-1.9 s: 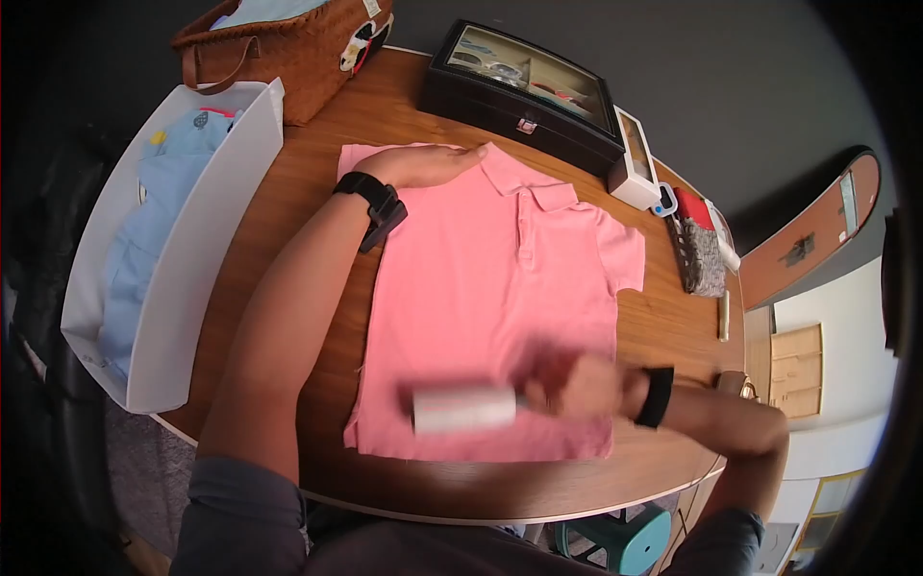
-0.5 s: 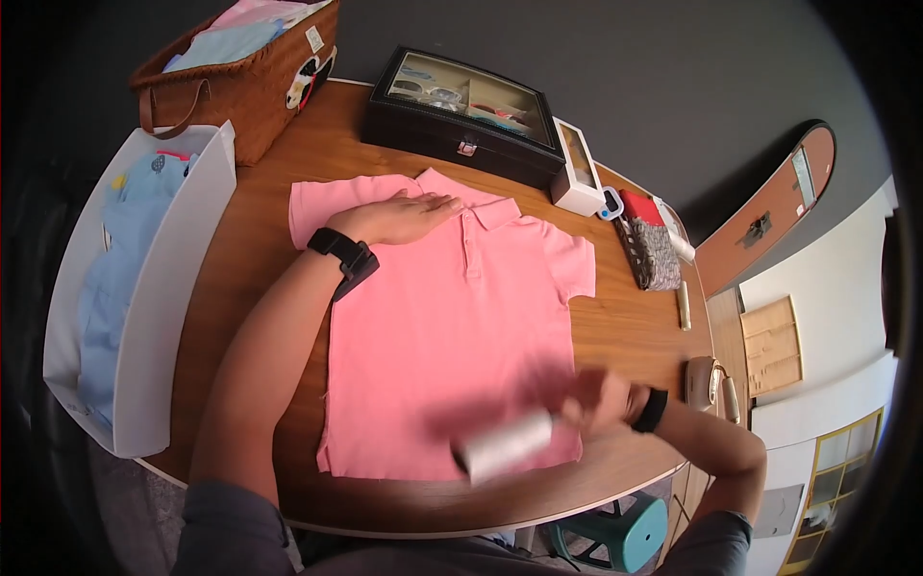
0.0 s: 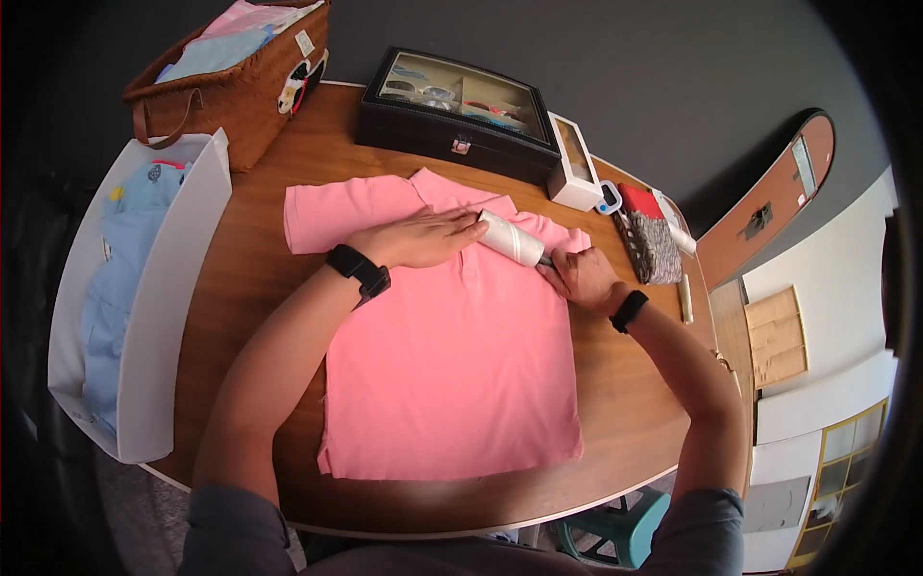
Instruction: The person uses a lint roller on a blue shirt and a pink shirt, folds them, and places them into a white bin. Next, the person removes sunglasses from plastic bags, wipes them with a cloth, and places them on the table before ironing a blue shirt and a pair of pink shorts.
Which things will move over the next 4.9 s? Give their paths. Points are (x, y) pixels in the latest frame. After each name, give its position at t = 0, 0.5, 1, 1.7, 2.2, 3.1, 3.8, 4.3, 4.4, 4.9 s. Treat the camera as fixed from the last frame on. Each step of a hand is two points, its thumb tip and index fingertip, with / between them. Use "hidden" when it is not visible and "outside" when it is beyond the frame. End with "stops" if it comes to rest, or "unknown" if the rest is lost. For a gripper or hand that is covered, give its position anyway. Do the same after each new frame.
white lint roller with gray handle: (519, 245) (525, 475) (559, 265) (541, 471) (575, 315) (552, 346) (488, 486) (435, 256) (424, 237) (444, 511)
left hand: (475, 229)/(476, 217) (475, 237)/(475, 220) (510, 231)/(511, 219) (532, 228)/(528, 218) (527, 229)/(526, 220) (525, 227)/(520, 215) (526, 199)/(505, 195) (392, 159)/(395, 191) (378, 170)/(388, 198) (377, 177)/(384, 201)
right hand: (542, 269)/(563, 266) (572, 444)/(577, 440) (586, 294)/(608, 290) (579, 454)/(594, 443) (597, 344)/(615, 341) (579, 375)/(596, 364) (542, 453)/(552, 448) (477, 284)/(506, 282) (460, 271)/(487, 271) (510, 475)/(526, 471)

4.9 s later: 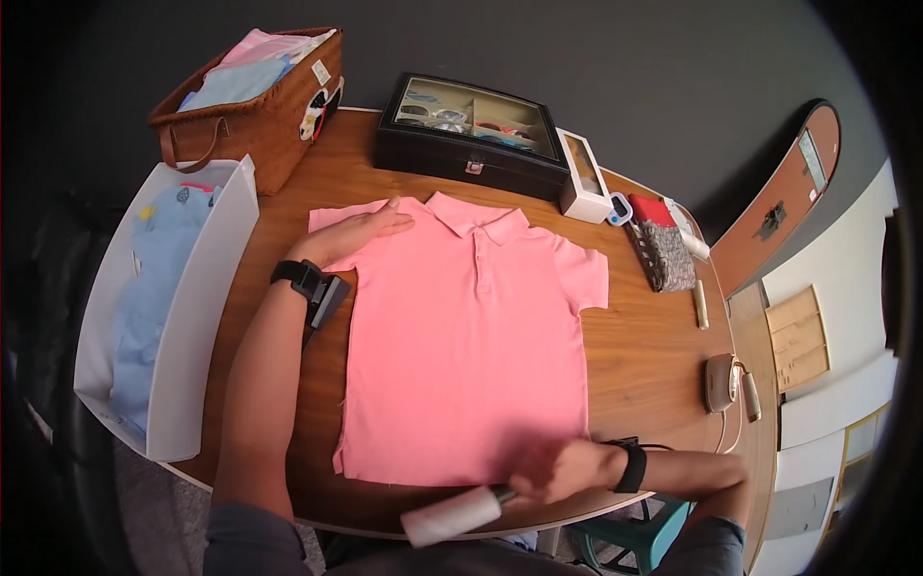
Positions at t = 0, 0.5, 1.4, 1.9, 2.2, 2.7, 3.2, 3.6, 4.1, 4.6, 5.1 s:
white lint roller with gray handle: (461, 513) (580, 293) (563, 260) (619, 269) (568, 249) (595, 262) (549, 249) (526, 255) (509, 305) (479, 435) (481, 357)
left hand: (396, 200)/(403, 221) (409, 221)/(404, 221) (398, 311)/(401, 225) (395, 311)/(393, 220) (376, 295)/(360, 210) (363, 288)/(336, 204) (400, 293)/(386, 214) (404, 311)/(400, 227) (401, 317)/(404, 226) unknown
right hand: (525, 478)/(541, 473) (592, 335)/(607, 348) (571, 301)/(582, 314) (616, 292)/(620, 311) (583, 287)/(593, 304) (596, 295)/(607, 308) (569, 292)/(577, 298) (553, 308)/(556, 285) (555, 355)/(553, 344) (552, 410)/(538, 408) (556, 365)/(549, 360)

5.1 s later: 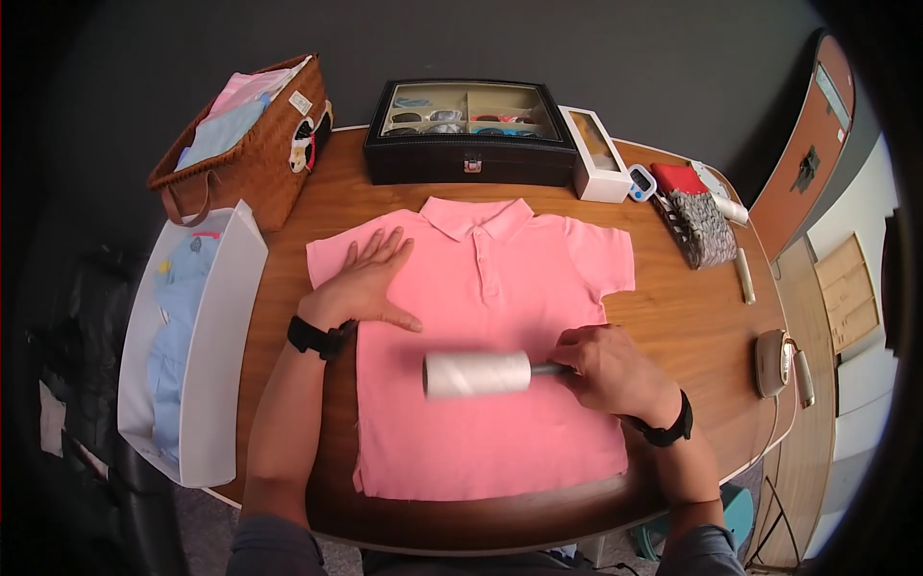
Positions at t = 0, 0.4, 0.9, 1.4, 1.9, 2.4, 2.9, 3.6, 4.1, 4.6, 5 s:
white lint roller with gray handle: (490, 373) (476, 416) (515, 322) (506, 495) (454, 406) (396, 343) (389, 491) (442, 515) (515, 516) (593, 403) (602, 431)
right hand: (574, 374)/(565, 370) (557, 422)/(551, 415) (579, 359)/(577, 358) (562, 449)/(556, 445) (521, 416)/(522, 409) (443, 371)/(463, 361) (454, 478)/(464, 475) (500, 479)/(513, 472) (576, 472)/(582, 470) (622, 416)/(643, 406) (627, 435)/(642, 419)

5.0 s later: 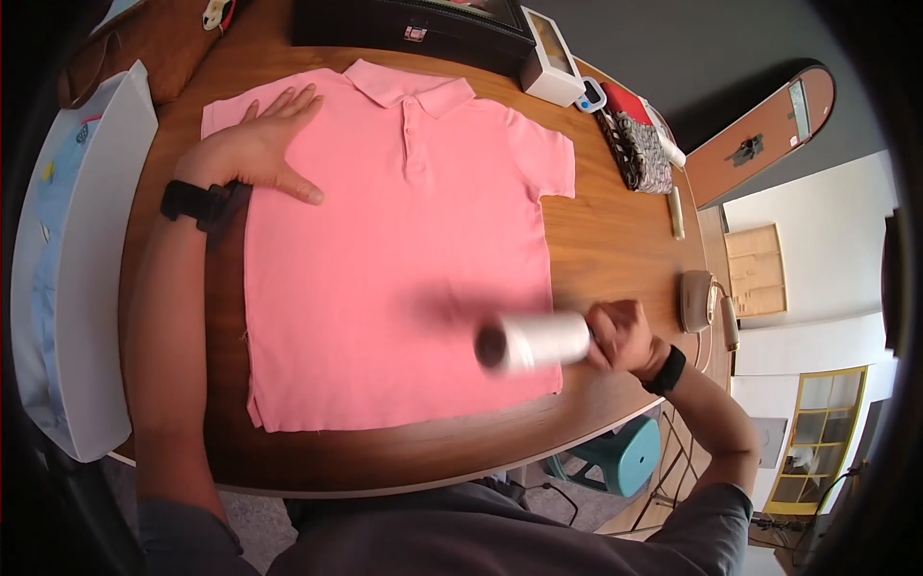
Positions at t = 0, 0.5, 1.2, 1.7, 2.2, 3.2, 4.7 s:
white lint roller with gray handle: (542, 340) (512, 425) (544, 229) (539, 268) (549, 427) (487, 212) (630, 176)
right hand: (571, 346)/(586, 330) (563, 379)/(576, 370) (573, 256)/(586, 246) (572, 288)/(588, 277) (584, 406)/(605, 392) (525, 259)/(550, 260) (553, 337)/(561, 318)

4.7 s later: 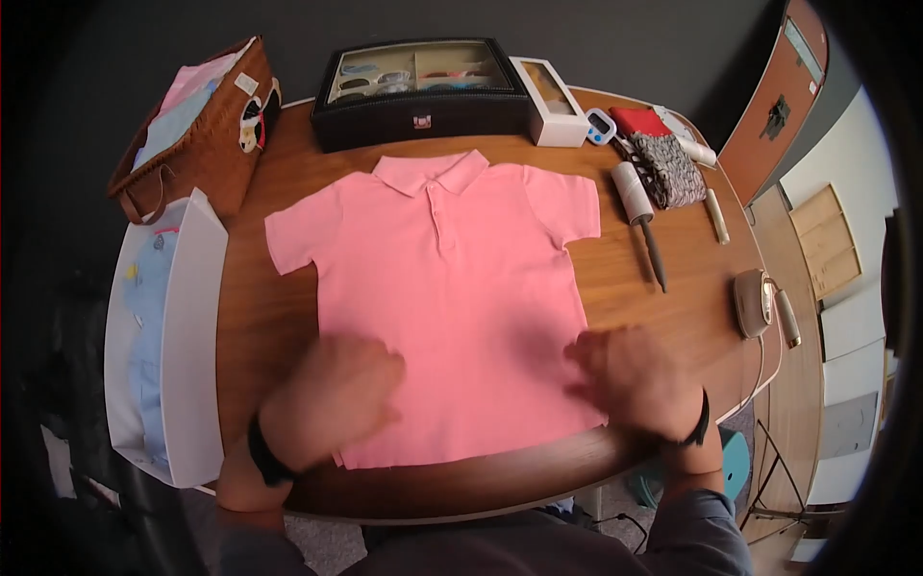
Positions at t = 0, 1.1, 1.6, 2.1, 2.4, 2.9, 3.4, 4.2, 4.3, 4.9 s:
white lint roller with gray handle: (636, 206) (636, 206) (636, 206) (636, 206) (636, 206) (636, 206) (636, 203) (447, 250) (516, 205) (359, 271)
pink polo shirt: (448, 302) (494, 283) (454, 306) (458, 301) (457, 302) (450, 288) stops
right hand: (581, 375)/(587, 357) (868, 207)/(867, 170) (592, 174)/(602, 158) (596, 335)/(590, 303) (631, 313)/(631, 284) (534, 364)/(558, 285) (629, 247)/(649, 242) (508, 296)/(505, 269) (553, 255)/(556, 241) (431, 304)/(430, 288)

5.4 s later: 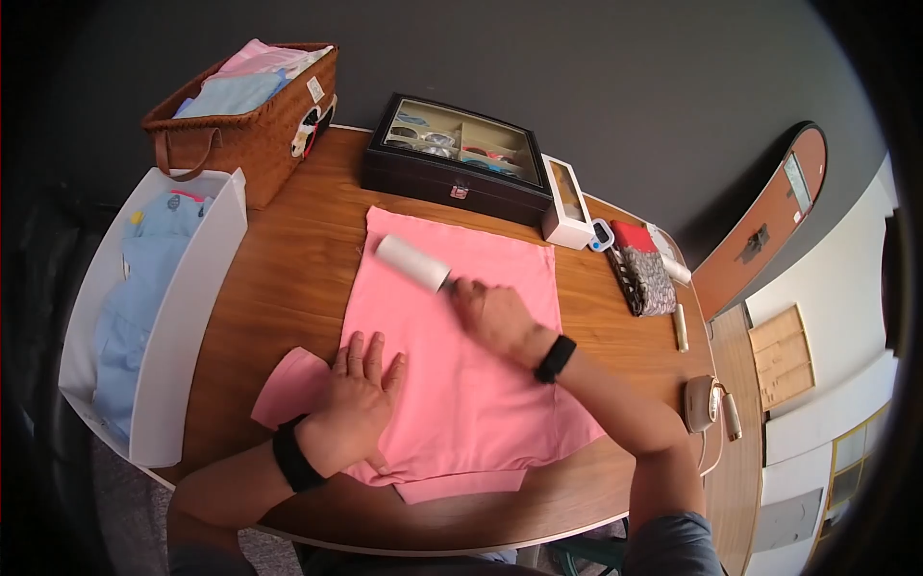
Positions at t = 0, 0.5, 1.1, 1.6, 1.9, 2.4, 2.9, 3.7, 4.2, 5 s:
white lint roller with gray handle: (421, 268) (385, 290) (403, 212) (457, 230) (461, 224) (419, 307) (398, 259) (373, 516) (448, 249) (419, 498)
right hand: (464, 302)/(468, 292) (427, 295)/(443, 284) (431, 234)/(447, 230) (474, 260)/(491, 263) (479, 259)/(496, 263) (448, 328)/(471, 323) (426, 280)/(449, 277) (433, 474)/(440, 462) (476, 269)/(497, 268) (484, 484)/(496, 476)

